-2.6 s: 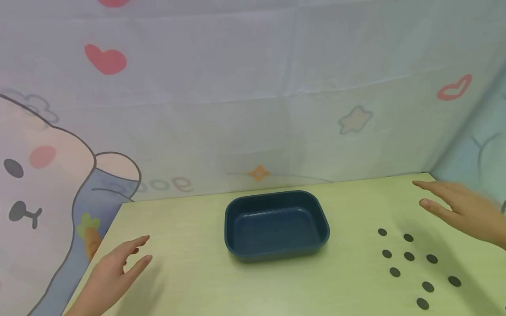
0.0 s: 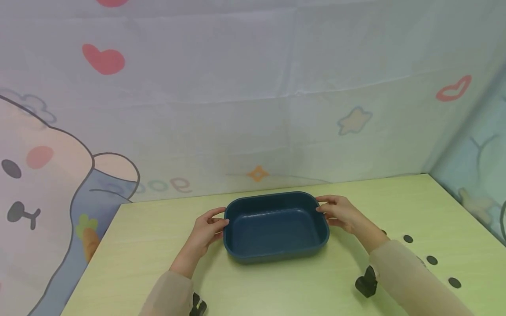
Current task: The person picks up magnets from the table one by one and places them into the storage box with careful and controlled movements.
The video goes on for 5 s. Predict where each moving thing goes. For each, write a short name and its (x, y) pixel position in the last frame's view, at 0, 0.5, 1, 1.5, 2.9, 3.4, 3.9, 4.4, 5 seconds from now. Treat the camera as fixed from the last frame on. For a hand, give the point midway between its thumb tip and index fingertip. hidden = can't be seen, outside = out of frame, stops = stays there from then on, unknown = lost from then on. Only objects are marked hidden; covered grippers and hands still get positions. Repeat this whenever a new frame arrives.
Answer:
dark blue storage box: (276, 226) (276, 227) (277, 231) (277, 234) (280, 252) (281, 260) (284, 269) (285, 276) (286, 282)
left hand: (227, 211) (227, 211) (228, 214) (228, 218) (228, 232) (228, 238) (229, 247) (229, 252) (228, 258)
right hand: (310, 200) (310, 201) (310, 204) (311, 207) (316, 222) (319, 229) (322, 237) (323, 242) (324, 247)

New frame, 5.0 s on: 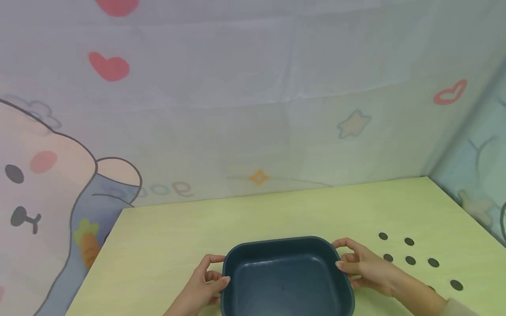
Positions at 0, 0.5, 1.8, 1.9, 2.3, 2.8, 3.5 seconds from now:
right hand: (325, 249) (326, 252) (329, 251) (331, 250) (342, 242) (363, 233) (391, 228)

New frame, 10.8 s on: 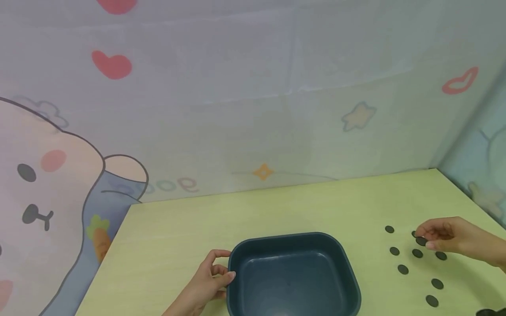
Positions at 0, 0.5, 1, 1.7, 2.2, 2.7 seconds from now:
round black magnet: (421, 241) (404, 235) (382, 224) (355, 221) (339, 218) (320, 219)
right hand: (408, 234) (393, 228) (372, 221) (345, 218) (331, 216) (314, 216)

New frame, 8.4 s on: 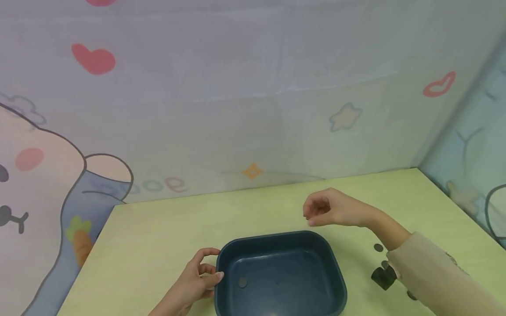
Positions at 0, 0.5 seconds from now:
right hand: (303, 218) (326, 213)

